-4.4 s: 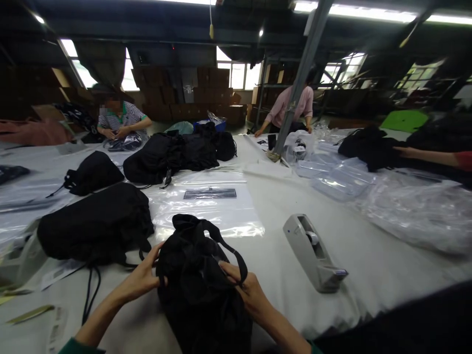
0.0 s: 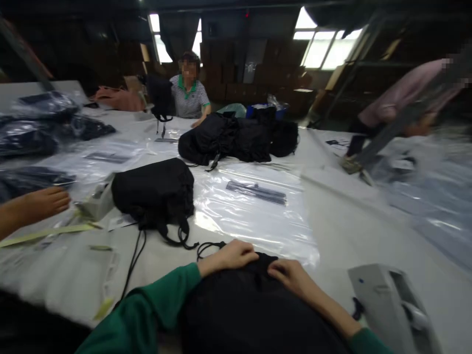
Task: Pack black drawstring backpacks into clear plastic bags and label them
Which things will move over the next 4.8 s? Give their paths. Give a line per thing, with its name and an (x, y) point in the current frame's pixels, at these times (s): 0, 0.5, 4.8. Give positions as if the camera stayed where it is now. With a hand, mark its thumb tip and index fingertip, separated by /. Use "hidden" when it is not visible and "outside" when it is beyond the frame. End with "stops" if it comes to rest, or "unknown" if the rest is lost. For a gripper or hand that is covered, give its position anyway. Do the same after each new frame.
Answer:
black drawstring backpack: (251, 315) (262, 292) (262, 292)
left hand: (258, 261)/(256, 254) (238, 221)/(239, 213) (232, 233)/(227, 231)
right hand: (274, 272)/(273, 279) (274, 234)/(275, 227) (301, 254)/(298, 257)

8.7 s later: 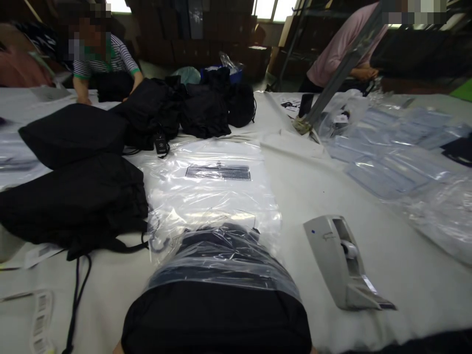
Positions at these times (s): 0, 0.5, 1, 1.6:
black drawstring backpack: (218, 300) (218, 300) (220, 282) (222, 260)

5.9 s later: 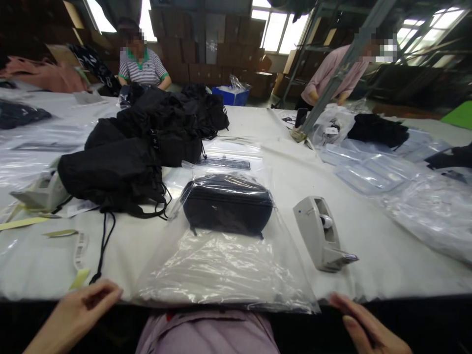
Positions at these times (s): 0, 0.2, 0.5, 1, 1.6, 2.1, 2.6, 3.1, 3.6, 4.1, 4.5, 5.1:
clear plastic bag: (226, 241) (226, 241) (226, 237) (225, 229) (226, 228) (226, 226) (226, 224) (226, 220) (226, 212) (227, 210) (228, 199) (228, 199)
left hand: (123, 283)/(117, 291) (155, 263)/(170, 254) (222, 235)/(235, 236) (183, 248)/(200, 234) (178, 245)/(181, 249) (214, 242)/(228, 238) (216, 254)/(229, 243) (210, 232)/(216, 227) (186, 247)/(197, 249) (190, 226)/(188, 235) (183, 220)/(184, 220) (186, 192)/(186, 194)
right hand: (340, 309)/(330, 291) (344, 275)/(291, 247) (241, 232)/(226, 230) (260, 241)/(249, 234) (265, 244)/(259, 247) (244, 237)/(233, 236) (247, 268)/(238, 264) (247, 251)/(246, 258) (253, 236)/(256, 248) (275, 255)/(259, 245) (277, 221)/(276, 228) (277, 202)/(278, 209)

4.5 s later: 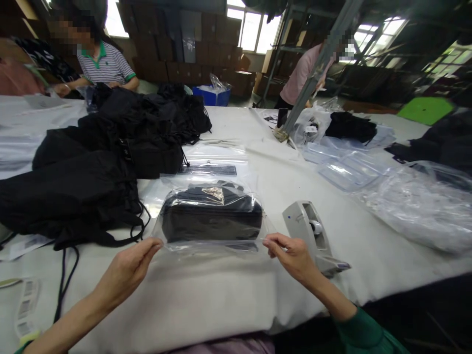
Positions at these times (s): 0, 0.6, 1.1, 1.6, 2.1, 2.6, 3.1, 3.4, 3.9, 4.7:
clear plastic bag: (212, 216) (213, 215) (213, 215) (217, 216) (213, 216) (212, 216) (212, 226) (211, 225) (210, 226) (204, 224)
strip of clear tape: hidden hidden hidden hidden hidden hidden hidden (336, 258) (349, 291) (234, 212)
left hand: (158, 252)/(161, 250) (162, 216)/(162, 217) (220, 225)/(214, 217) (213, 213)/(209, 215) (213, 214)/(209, 215) (206, 212)/(220, 214) (198, 215)/(222, 217) (201, 218)/(222, 218) (199, 217)/(220, 218) (203, 214)/(222, 213)
right hand: (266, 240)/(265, 246) (265, 217)/(266, 224) (266, 219)/(269, 224) (302, 207)/(300, 205) (290, 223)/(291, 217) (243, 214)/(244, 198) (365, 249)/(347, 248) (343, 260)/(336, 268) (352, 292)/(342, 301) (241, 227)/(246, 230)

